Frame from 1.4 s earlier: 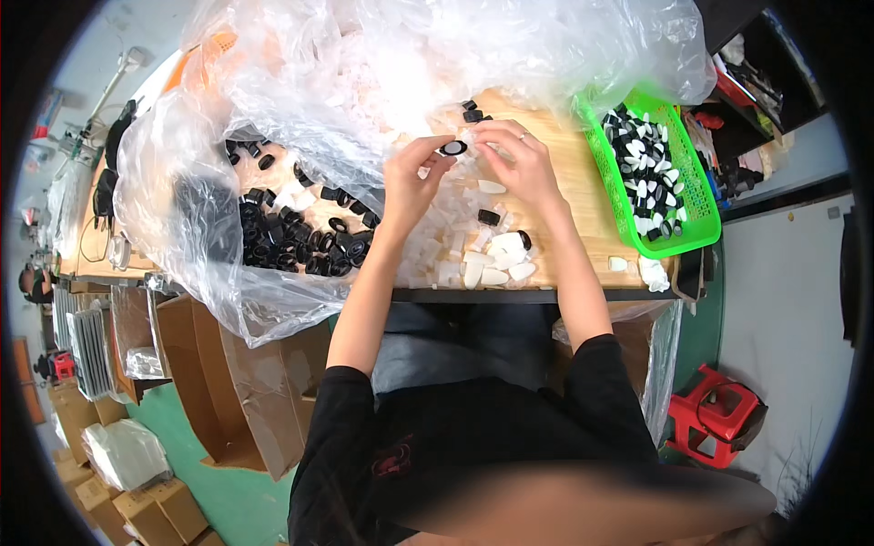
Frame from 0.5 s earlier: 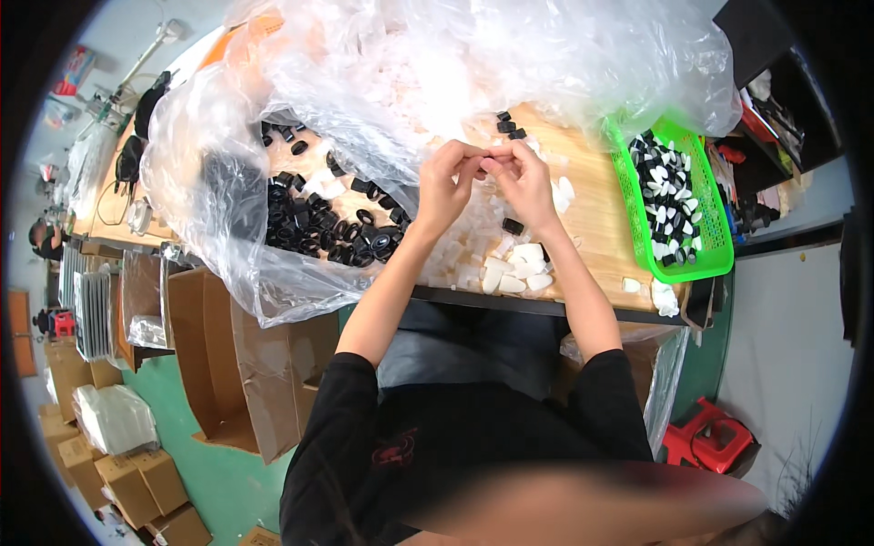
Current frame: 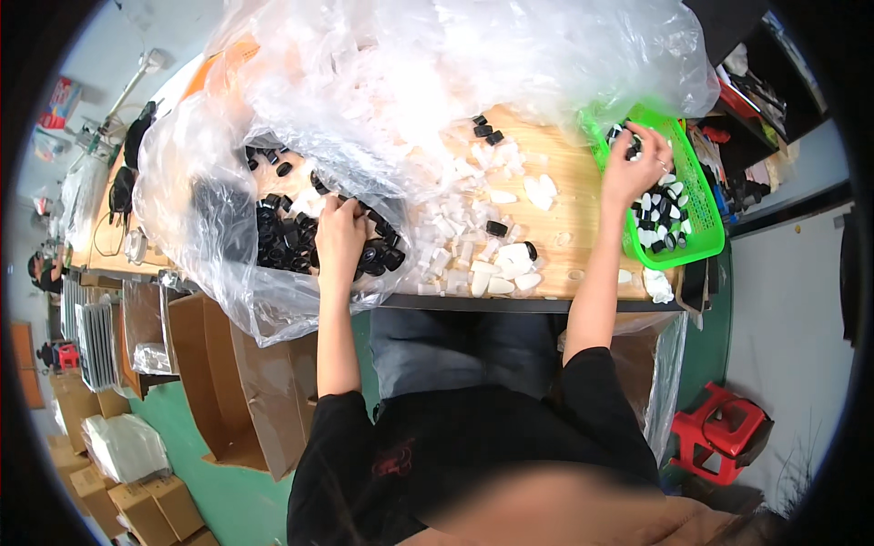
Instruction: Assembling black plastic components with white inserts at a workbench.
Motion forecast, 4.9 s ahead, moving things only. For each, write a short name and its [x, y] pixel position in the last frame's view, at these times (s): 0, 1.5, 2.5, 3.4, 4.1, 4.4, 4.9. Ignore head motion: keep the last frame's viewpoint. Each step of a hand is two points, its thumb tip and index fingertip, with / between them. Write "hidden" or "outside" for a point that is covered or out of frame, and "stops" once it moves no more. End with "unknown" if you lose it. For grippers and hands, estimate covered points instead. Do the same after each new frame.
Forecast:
left hand: [357, 216]/[354, 214] [455, 163]/[458, 143] [451, 163]/[455, 143] [454, 163]/[456, 160] [465, 171]/[466, 166] [461, 169]/[463, 161] [461, 162]/[461, 160]
right hand: [626, 133]/[631, 127] [474, 158]/[478, 150] [464, 167]/[480, 146] [466, 169]/[469, 156] [473, 168]/[473, 162] [474, 166]/[472, 158] [475, 161]/[479, 153]

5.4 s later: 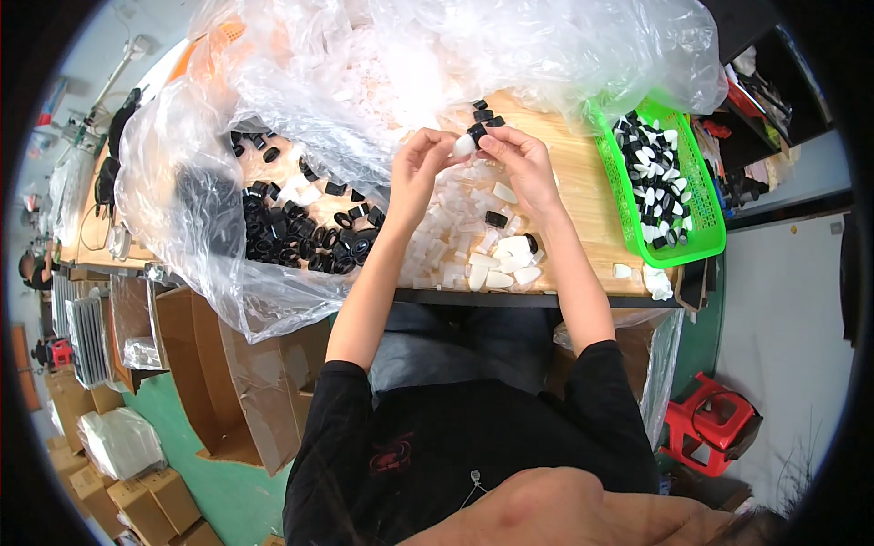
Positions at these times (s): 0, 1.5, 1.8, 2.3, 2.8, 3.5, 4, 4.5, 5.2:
black oval plastic ring: [477, 132] [482, 148] [471, 147] [465, 140] [470, 145] [463, 147] stops
left hand: [450, 146]/[454, 147] [466, 158]/[468, 156] [468, 159]/[469, 143] [461, 156]/[461, 132] [467, 157]/[467, 133] [469, 162]/[466, 139] [469, 162]/[466, 138] [462, 156]/[462, 136] [465, 155]/[464, 137]
right hand: [484, 144]/[478, 135] [488, 150]/[480, 151] [500, 141]/[495, 150] [507, 138]/[505, 136] [496, 145]/[498, 140] [482, 158]/[476, 152] [482, 159]/[476, 150] [498, 160]/[492, 151] [475, 149]/[480, 145]

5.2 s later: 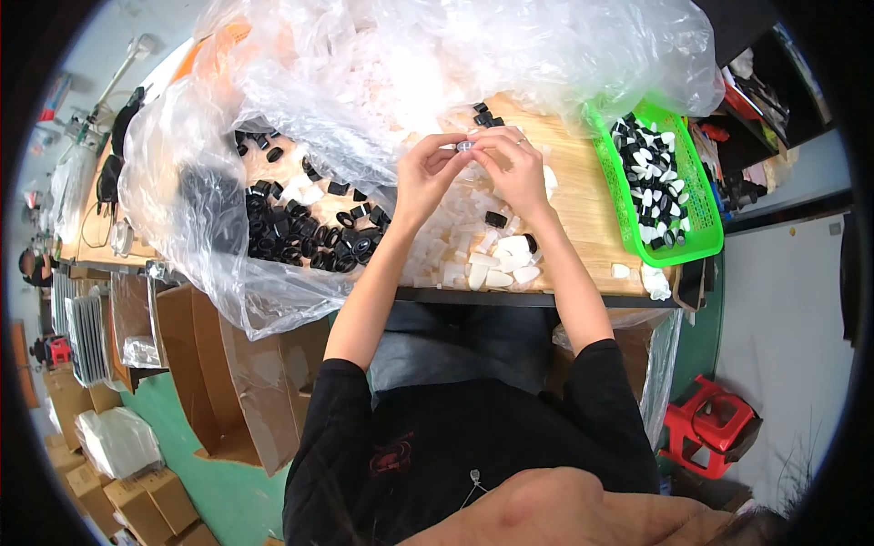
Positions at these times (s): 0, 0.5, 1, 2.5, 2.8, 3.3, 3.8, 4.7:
white plastic insert: hidden hidden hidden hidden [502, 144] [482, 149] [486, 150] [481, 141]
left hand: [466, 157]/[465, 139] [460, 151]/[464, 143] [458, 154]/[462, 146] [457, 142]/[466, 134] [453, 139]/[465, 131] [462, 147]/[467, 135] [460, 149]/[469, 145] [465, 142]/[472, 141]
right hand: [475, 151]/[480, 147] [470, 155]/[471, 140] [463, 156]/[464, 148] [526, 183]/[534, 178] [504, 141]/[501, 134] [486, 144]/[495, 123] [484, 146]/[486, 129] [478, 150]/[497, 137]

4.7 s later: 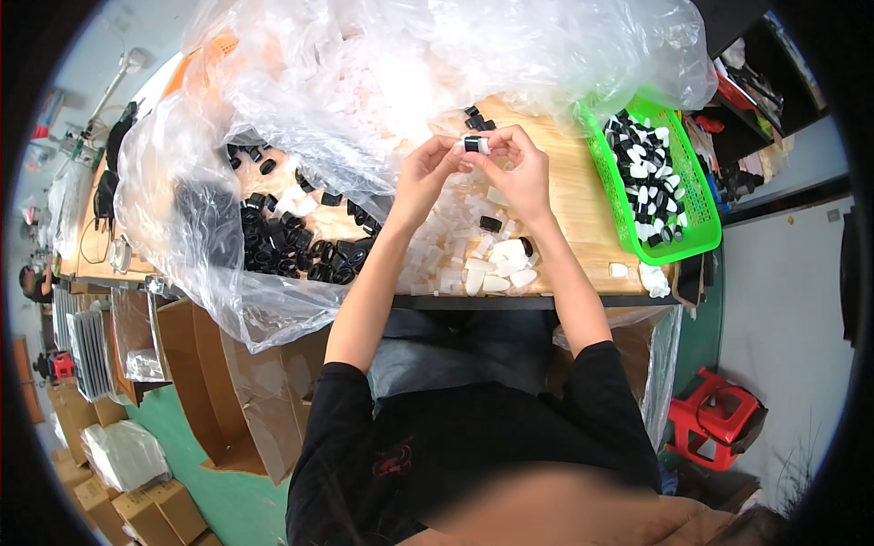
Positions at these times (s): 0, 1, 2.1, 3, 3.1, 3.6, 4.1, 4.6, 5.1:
left hand: [455, 146]/[463, 146] [453, 147]/[456, 152] [469, 165]/[468, 159] [460, 157]/[454, 136] [461, 157]/[455, 137] [465, 161]/[459, 139] [460, 153]/[456, 133] stops
right hand: [469, 155]/[488, 140] [473, 153]/[474, 147] [480, 152]/[475, 145] [495, 141]/[496, 132] [493, 141]/[495, 134] [476, 155]/[471, 150] [512, 167]/[494, 157] [483, 154]/[476, 146] [470, 154]/[468, 145]

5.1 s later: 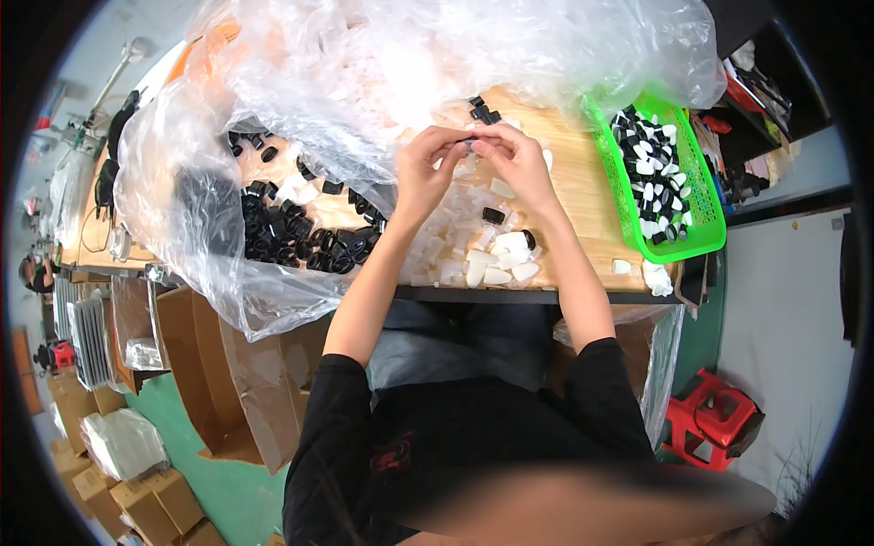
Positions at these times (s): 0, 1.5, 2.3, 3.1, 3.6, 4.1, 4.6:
black oval plastic ring: hidden hidden [385, 161] [473, 137] [472, 137] [470, 135] [482, 133]
left hand: [464, 147]/[469, 132] [361, 188]/[354, 194] [375, 149]/[374, 162] [468, 149]/[470, 126] [467, 149]/[469, 127] [462, 144]/[469, 125] [458, 141]/[462, 125]
right hand: [475, 145]/[473, 136] [498, 143]/[492, 136] [498, 186]/[498, 176] [494, 136]/[501, 126] [489, 140]/[496, 130] [479, 142]/[489, 123] [479, 146]/[494, 133]

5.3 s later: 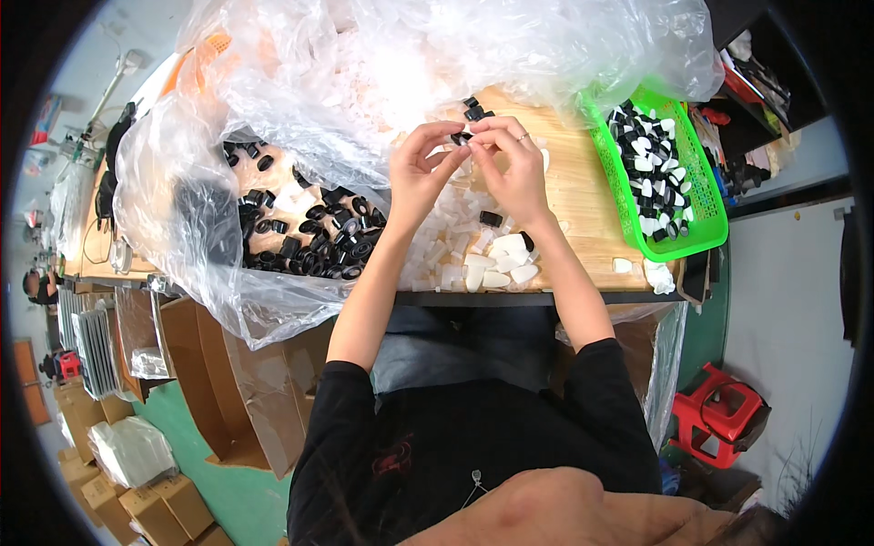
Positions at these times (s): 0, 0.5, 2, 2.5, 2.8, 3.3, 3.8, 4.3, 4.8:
left hand: [463, 151]/[458, 128] [461, 149]/[455, 133] [459, 145]/[461, 144] [458, 146]/[460, 146] [454, 146]/[451, 129] [451, 145]/[447, 127] [457, 146]/[451, 129] stops
right hand: [473, 146]/[475, 143] [482, 152]/[472, 148] [475, 144]/[470, 134] [480, 147]/[471, 140] [482, 136]/[474, 135] [476, 160]/[479, 155] [486, 137]/[486, 131] [494, 139]/[485, 131] [545, 136]/[542, 129]

